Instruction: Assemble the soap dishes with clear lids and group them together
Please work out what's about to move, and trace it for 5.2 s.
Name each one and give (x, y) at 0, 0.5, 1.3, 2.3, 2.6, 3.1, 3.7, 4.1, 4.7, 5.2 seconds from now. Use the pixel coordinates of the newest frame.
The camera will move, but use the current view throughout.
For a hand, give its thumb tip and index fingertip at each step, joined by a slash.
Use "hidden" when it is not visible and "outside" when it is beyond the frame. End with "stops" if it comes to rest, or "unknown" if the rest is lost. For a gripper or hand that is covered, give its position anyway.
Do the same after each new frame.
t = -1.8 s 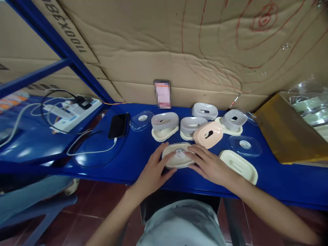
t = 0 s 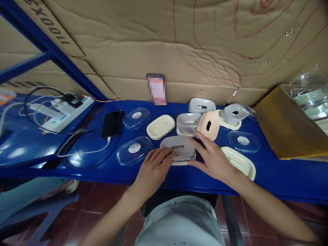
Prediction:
clear soap dish lid: (134, 150) (131, 150) (177, 154) (172, 154) (160, 156) (121, 151) stops
cream soap dish base: (179, 163) (176, 153) hidden hidden hidden hidden hidden hidden hidden hidden
gray soap dish insert: (178, 148) (175, 154) (176, 157) (171, 157) (159, 158) (121, 153) stops
cream soap dish base: (184, 134) (184, 134) (184, 134) (184, 134) (184, 134) (182, 146) (177, 156) (176, 164) (178, 154) (178, 157)
gray soap dish insert: (189, 123) (189, 123) (189, 123) (189, 123) (189, 123) (189, 123) (191, 130) (178, 151) (180, 153) (180, 155)
clear soap dish lid: (243, 141) (243, 141) (243, 141) (243, 141) (243, 141) (243, 141) (243, 141) (243, 141) (244, 140) (212, 149)
left hand: (170, 160)/(176, 154) (154, 158)/(154, 144) (177, 168)/(179, 150) (168, 171)/(171, 158) (154, 171)/(157, 159) (164, 155)/(169, 142) (171, 166)/(170, 150) (171, 169)/(172, 148) (171, 167)/(174, 155) (172, 169)/(168, 145)
right hand: (188, 162)/(186, 139) (187, 165)/(181, 154) (187, 169)/(181, 147) (188, 163)/(174, 153) (185, 166)/(175, 149) (190, 155)/(178, 145) (194, 142)/(190, 135) (184, 163)/(178, 157) (243, 143)/(239, 130) (214, 164)/(212, 139)

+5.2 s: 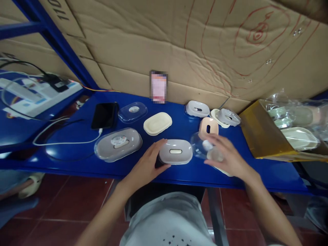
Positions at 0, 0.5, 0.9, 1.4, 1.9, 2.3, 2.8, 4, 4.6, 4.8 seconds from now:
gray soap dish insert: (176, 151) (175, 154) (175, 155) (174, 153) (158, 144) (156, 140) stops
clear soap dish lid: (207, 146) (174, 152) (175, 153) (174, 151) (159, 142) (156, 138) stops
cream soap dish base: (222, 166) (222, 166) (222, 166) (222, 166) (203, 160) (193, 159) (189, 156) (190, 157) hidden hidden
pink soap dish insert: (209, 128) (209, 128) (209, 128) (209, 128) (209, 128) (212, 132) (189, 156) stops
clear soap dish lid: hidden hidden hidden hidden hidden hidden hidden (199, 137) (190, 155) (190, 155)
left hand: (168, 164)/(167, 141) (168, 167)/(165, 139) (168, 167)/(167, 140) (165, 165)/(168, 144) (156, 157)/(158, 141) (185, 170)/(185, 166) (179, 169)/(187, 160) (180, 167)/(185, 162) (179, 166)/(178, 145) (179, 167)/(181, 147)
right hand: (207, 160)/(206, 137) (179, 168)/(172, 146) (179, 168)/(171, 146) (197, 166)/(199, 146) (200, 174)/(198, 156) (204, 140)/(205, 135) (204, 172)/(195, 165) (205, 149)/(203, 135) (199, 170)/(191, 154) (197, 169)/(190, 153)

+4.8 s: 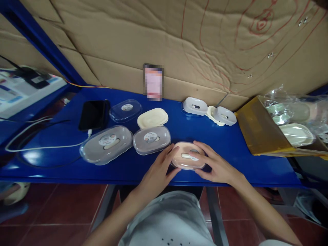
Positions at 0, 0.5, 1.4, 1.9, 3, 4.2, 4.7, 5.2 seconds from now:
clear soap dish lid: (107, 143) (107, 143) (107, 143) (107, 143) (107, 143) (107, 143) (107, 143) (121, 149)
gray soap dish insert: (107, 146) (107, 146) (107, 146) (107, 146) (107, 146) (107, 146) (107, 146) (121, 151)
gray soap dish insert: (152, 140) (152, 140) (152, 140) (152, 140) (152, 140) (152, 136) (193, 127) (174, 113)
clear soap dish lid: (152, 138) (152, 138) (152, 138) (152, 138) (152, 138) (152, 134) (193, 126) (174, 111)
pink soap dish insert: (188, 156) (189, 157) (240, 139) (240, 139) (240, 139) (240, 139) (226, 138) (196, 141)
clear soap dish lid: (189, 155) (189, 156) (242, 138) (242, 138) (242, 138) (242, 138) (226, 137) (196, 138)
cream soap dish base: (152, 118) (152, 118) (189, 129) (195, 145) (192, 134) hidden hidden hidden
gray soap dish insert: (195, 107) (195, 107) (197, 109) (197, 135) (193, 133) (199, 109) stops
clear soap dish lid: hidden hidden (202, 108) (202, 108) (199, 114) (199, 107) stops
left hand: (177, 167)/(179, 147) (178, 167)/(180, 149) (197, 152)/(198, 140) (187, 145)/(194, 136) (184, 143)/(189, 137) (155, 147)/(161, 138) (191, 141)/(199, 131) (129, 157)/(132, 144)
right hand: (196, 168)/(189, 153) (196, 170)/(188, 156) (199, 116)/(197, 114) (198, 150)/(191, 140) (204, 125)/(201, 116) (203, 127)/(206, 111) (226, 151)/(221, 138) (195, 149)/(181, 139)

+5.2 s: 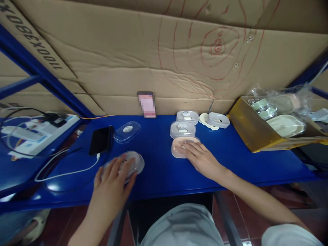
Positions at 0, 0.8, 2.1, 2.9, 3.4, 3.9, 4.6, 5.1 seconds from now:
clear soap dish lid: (125, 166) (203, 168) (201, 129) stops
gray soap dish insert: (125, 167) (203, 169) (201, 131) stops
pink soap dish insert: (186, 148) (174, 144) stops
clear soap dish lid: (186, 146) (175, 142) stops
cream soap dish base: (206, 121) (206, 121) (177, 179) (174, 178) (178, 174) (165, 170) hidden hidden
gray soap dish insert: (219, 120) (221, 121) (196, 169) (176, 177) (180, 174) (164, 171) (173, 168) (176, 170)
clear soap dish lid: (127, 131) (127, 131) (127, 131) (127, 131) (136, 137) (144, 163) (174, 166) (177, 169)
left hand: (132, 173)/(134, 160) (211, 181)/(218, 170) (169, 193)/(171, 186) (149, 173)/(151, 159) (139, 145)/(138, 136) (141, 174)/(137, 164) (169, 184)/(173, 168) (176, 187)/(179, 170)
right hand: (192, 156)/(177, 149) (218, 131)/(218, 122) (200, 186)/(192, 175) (181, 191)/(171, 182) (183, 192)/(175, 180) (169, 183)/(167, 161) (185, 180)/(182, 158) (192, 180)/(185, 163)

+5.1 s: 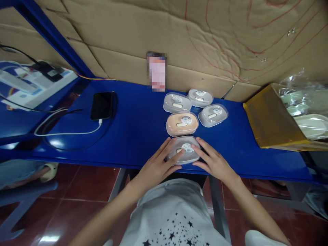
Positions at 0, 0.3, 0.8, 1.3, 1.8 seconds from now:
left hand: (178, 165)/(186, 151) (177, 166)/(179, 149) (179, 166)/(177, 144) (178, 166)/(178, 146) (179, 166)/(179, 147)
right hand: (195, 162)/(193, 145) (193, 160)/(189, 147) (194, 160)/(190, 149) (195, 162)/(191, 152) (198, 161)/(195, 150)

